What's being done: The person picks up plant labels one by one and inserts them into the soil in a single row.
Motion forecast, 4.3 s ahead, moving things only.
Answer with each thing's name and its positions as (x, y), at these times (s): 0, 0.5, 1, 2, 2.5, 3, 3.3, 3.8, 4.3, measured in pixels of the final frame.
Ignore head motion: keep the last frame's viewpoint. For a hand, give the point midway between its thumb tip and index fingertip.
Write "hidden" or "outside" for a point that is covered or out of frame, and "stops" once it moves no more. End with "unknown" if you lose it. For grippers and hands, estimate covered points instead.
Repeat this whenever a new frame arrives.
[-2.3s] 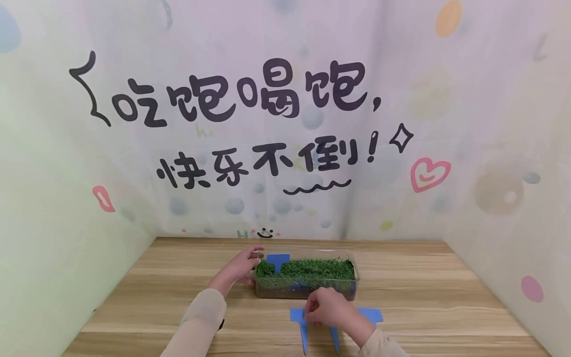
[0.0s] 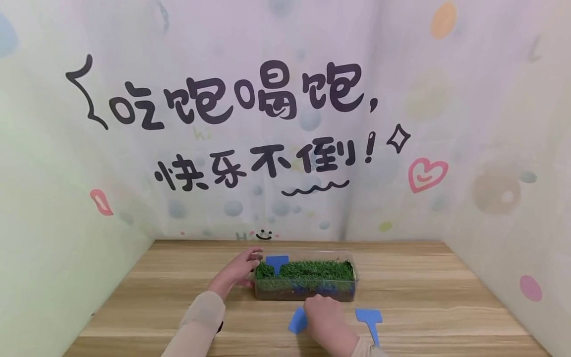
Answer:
blue T-shaped plant label: (301, 321) (301, 323) (298, 309) (292, 273) (295, 261) (297, 256) stops
right hand: (310, 320) (308, 326) (298, 311) (293, 280) (292, 266) (294, 256) stops

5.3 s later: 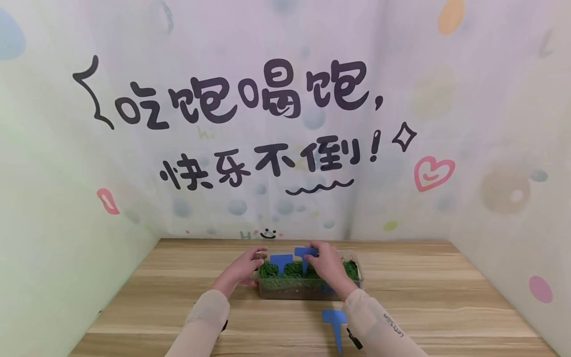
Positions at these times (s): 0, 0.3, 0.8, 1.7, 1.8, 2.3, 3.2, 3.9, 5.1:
right hand: (302, 256) (301, 257) (301, 261) (302, 263) (304, 262) (308, 259) (315, 255) (320, 255) (328, 265)

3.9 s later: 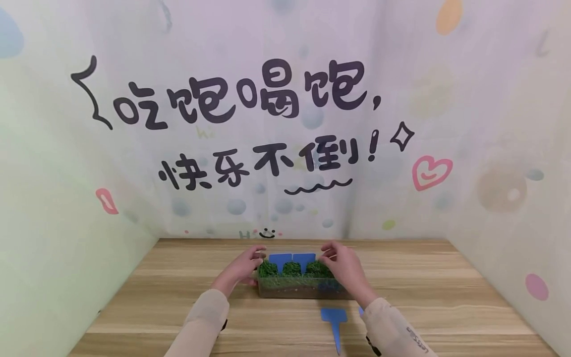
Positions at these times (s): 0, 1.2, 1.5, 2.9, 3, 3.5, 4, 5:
blue T-shaped plant label: (335, 320) (335, 320) (335, 320) (335, 320) (335, 320) (333, 320) (327, 320) (325, 311)
right hand: (319, 255) (326, 264) (326, 269) (331, 311) (332, 315) (337, 327) (337, 325) (330, 323)

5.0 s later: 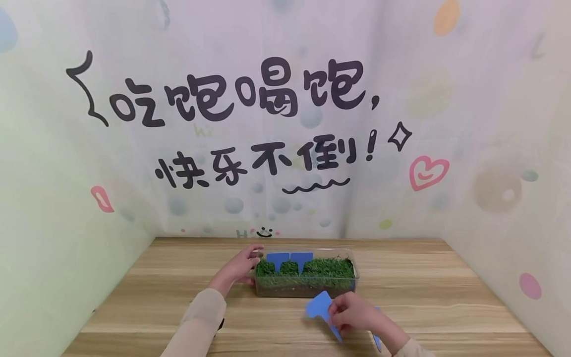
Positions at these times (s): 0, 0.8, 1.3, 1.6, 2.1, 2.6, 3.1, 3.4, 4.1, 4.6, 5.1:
blue T-shaped plant label: (323, 310) (327, 274) (329, 258) (330, 253) (330, 249) (328, 253) (326, 256) stops
right hand: (327, 322) (328, 285) (327, 268) (328, 260) (327, 253) (325, 253) (326, 257) stops

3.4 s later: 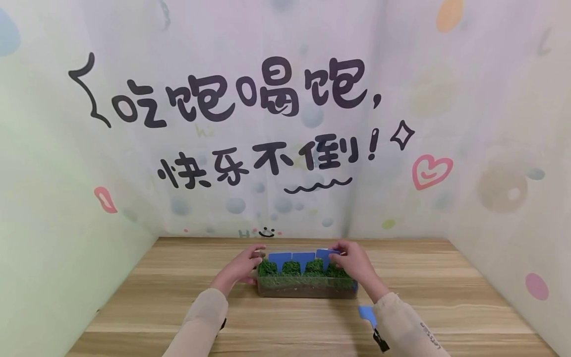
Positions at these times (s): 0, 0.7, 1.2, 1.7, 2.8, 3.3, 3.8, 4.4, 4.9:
right hand: (328, 255) (328, 255) (326, 258) (328, 258) (340, 253) (352, 256) (363, 268) (370, 302) (377, 323)

